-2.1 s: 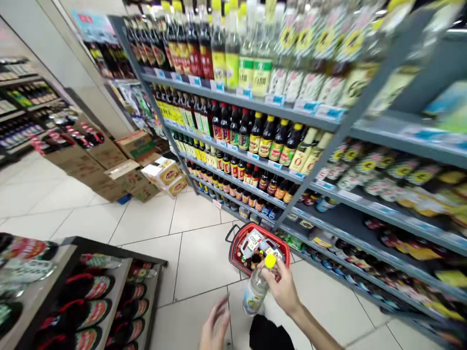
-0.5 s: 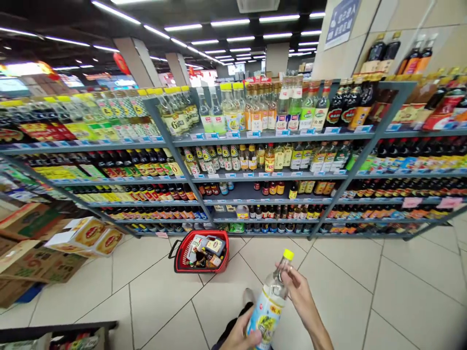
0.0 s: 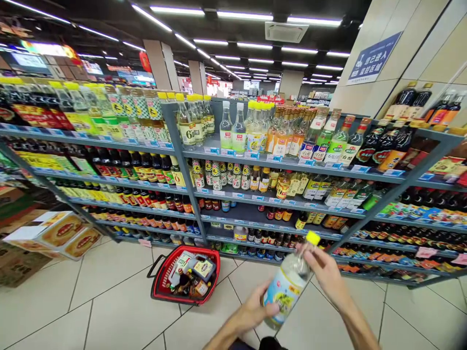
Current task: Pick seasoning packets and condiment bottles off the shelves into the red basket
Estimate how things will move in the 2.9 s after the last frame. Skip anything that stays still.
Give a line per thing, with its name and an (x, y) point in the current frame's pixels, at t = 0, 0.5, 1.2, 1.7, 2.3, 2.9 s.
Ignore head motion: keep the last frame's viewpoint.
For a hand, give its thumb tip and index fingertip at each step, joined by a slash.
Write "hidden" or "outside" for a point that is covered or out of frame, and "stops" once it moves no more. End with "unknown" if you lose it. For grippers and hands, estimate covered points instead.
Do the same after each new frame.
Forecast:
clear vinegar bottle with yellow cap and blue-yellow label: (287, 285) (290, 145) (271, 125) (268, 134) stops
left hand: (278, 311)/(287, 285) (284, 166)/(278, 156) (255, 109)/(256, 108) (262, 110)/(263, 109) (245, 153)/(245, 152) (245, 131)/(245, 133)
right hand: (304, 254)/(297, 251) (301, 112)/(294, 123) (271, 104)/(272, 109) (267, 116)/(268, 118) (261, 155)/(260, 158) (269, 137)/(271, 134)

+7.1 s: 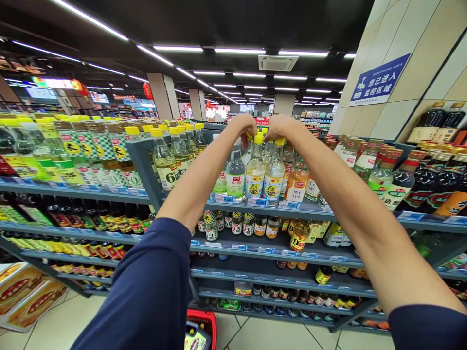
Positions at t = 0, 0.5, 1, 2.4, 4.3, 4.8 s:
left hand: (256, 143)/(253, 146) (258, 145)/(257, 146) (269, 124)/(255, 127) unknown
right hand: (258, 145)/(269, 132) (259, 142)/(272, 131) (265, 135)/(278, 129) outside unknown

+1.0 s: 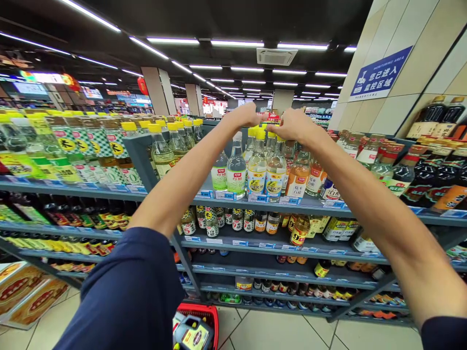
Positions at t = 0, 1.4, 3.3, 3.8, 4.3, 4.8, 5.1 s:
clear vinegar bottle with brown cap and orange-white label: hidden hidden hidden (74, 309) (113, 325) (210, 342) (290, 312)
right hand: (265, 131)/(279, 124) (248, 349)/outside unknown

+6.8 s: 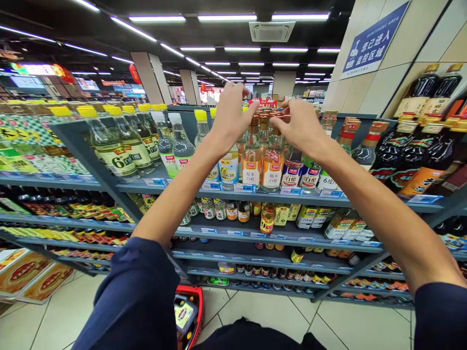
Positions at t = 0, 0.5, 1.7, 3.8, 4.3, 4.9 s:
left hand: (266, 104)/(253, 98) (234, 186)/(236, 185) (241, 184)/(242, 186) (265, 123)/(256, 124) (188, 294)/(190, 302) outside
right hand: (270, 115)/(277, 112) (253, 188)/(253, 188) (254, 186)/(254, 187) unknown

